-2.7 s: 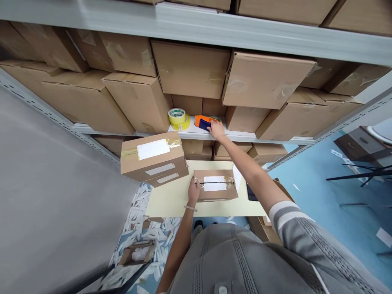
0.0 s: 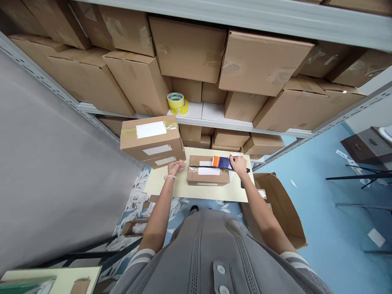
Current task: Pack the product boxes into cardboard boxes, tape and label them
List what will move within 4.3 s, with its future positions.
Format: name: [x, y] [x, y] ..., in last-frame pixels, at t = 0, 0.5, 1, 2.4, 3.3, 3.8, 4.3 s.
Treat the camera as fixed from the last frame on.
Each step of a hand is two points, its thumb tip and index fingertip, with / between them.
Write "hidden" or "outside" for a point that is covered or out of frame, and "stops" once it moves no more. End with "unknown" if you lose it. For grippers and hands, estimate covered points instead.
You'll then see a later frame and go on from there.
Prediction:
orange and blue tape dispenser: [222, 163] [221, 164] [221, 164] [252, 168] [236, 173] [237, 161] [238, 147]
left hand: [183, 160]/[183, 162] [188, 166]/[188, 169] unknown
right hand: [231, 156]/[231, 163] [229, 158]/[230, 164] [229, 157]/[229, 163] [260, 161]/[262, 168] [240, 165]/[242, 167] unknown

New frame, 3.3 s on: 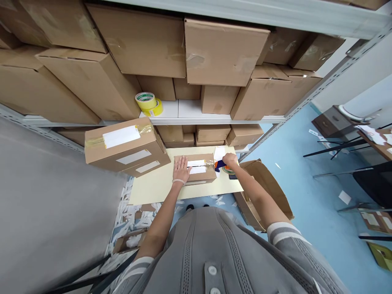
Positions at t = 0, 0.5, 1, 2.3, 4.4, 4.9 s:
orange and blue tape dispenser: [222, 166] [220, 154] [219, 140] [185, 110] stops
left hand: [191, 167]/[186, 158] [190, 167]/[186, 158] [191, 167]/[187, 158] [188, 166]/[183, 158] [162, 165]/[176, 167] unknown

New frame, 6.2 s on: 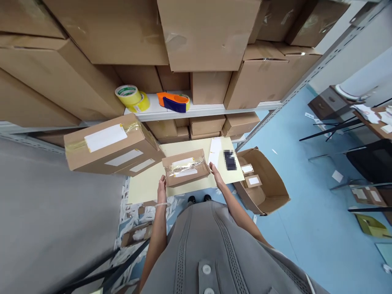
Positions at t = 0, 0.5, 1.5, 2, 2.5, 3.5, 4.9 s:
left hand: [160, 180]/[164, 175] [158, 185]/[170, 178] [152, 173]/[160, 168] unknown
right hand: [214, 163]/[209, 161] [212, 164]/[206, 163] [208, 155]/[204, 154] [206, 162]/[204, 161] [212, 163]/[209, 163] [206, 165]/[207, 159] [210, 155]/[220, 154]

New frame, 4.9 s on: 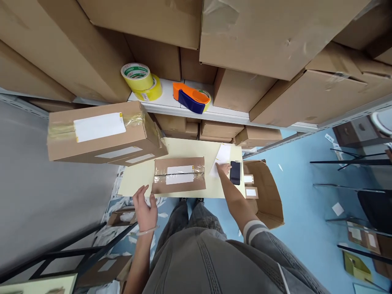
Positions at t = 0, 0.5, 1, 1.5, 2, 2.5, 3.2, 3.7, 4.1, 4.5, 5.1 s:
white shipping label: [219, 163] [220, 162] [229, 158] [229, 162] [227, 165] [228, 169] [222, 178] [200, 223] [178, 221] [173, 221] [164, 189]
left hand: [153, 195]/[150, 186] [180, 184]/[181, 175] [228, 164]/[232, 163] [227, 166]/[230, 167] [227, 168]/[227, 170] [226, 169]/[227, 172] [209, 183]/[213, 186] [179, 200]/[182, 201] [160, 200]/[157, 200] [158, 195]/[153, 193] [162, 174]/[151, 166]
right hand: [216, 164]/[226, 164] [219, 162]/[221, 161] [226, 167]/[224, 166] [231, 162]/[231, 168] [228, 165]/[229, 169] [228, 168]/[232, 172] [231, 165]/[233, 170] unknown

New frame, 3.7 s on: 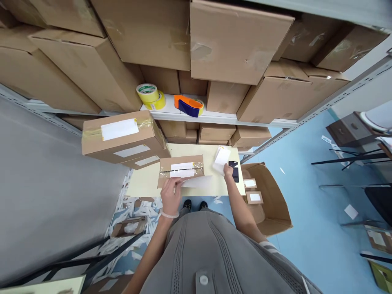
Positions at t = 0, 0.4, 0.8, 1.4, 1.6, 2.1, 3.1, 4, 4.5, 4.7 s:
white shipping label: [196, 182] [185, 176] [186, 172] [181, 160] [183, 163] [187, 170] stops
left hand: [181, 182]/[183, 183] [166, 180]/[164, 181] [164, 175]/[160, 175] [167, 165]/[158, 158] [170, 165]/[161, 158] [173, 170]/[167, 162] [171, 175]/[174, 168] [169, 175]/[170, 166] [163, 180]/[158, 171] [163, 182]/[158, 174]

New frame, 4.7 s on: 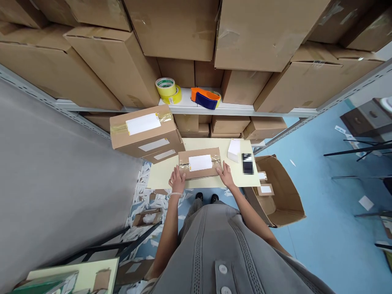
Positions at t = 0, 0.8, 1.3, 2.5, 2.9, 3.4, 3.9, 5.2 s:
small cardboard box with white labels: [200, 163] [199, 165] [206, 169] [272, 175] [288, 173] [268, 170] [268, 170] hidden
white shipping label: [200, 163] [200, 165] [207, 168] [278, 175] [299, 171] [276, 167] [276, 167] hidden
left hand: [184, 174]/[177, 166] [179, 172]/[179, 169] [183, 174]/[186, 172] [280, 181]/[275, 178] [303, 181]/[296, 178] [286, 174]/[277, 166] [268, 161]/[259, 155] [110, 143]/[119, 139]
right hand: [218, 169]/[223, 161] [218, 167]/[218, 164] [225, 174]/[225, 169] [342, 196]/[326, 191] [365, 187]/[345, 186] [343, 187]/[333, 185] [345, 174]/[331, 171] [170, 121]/[175, 119]

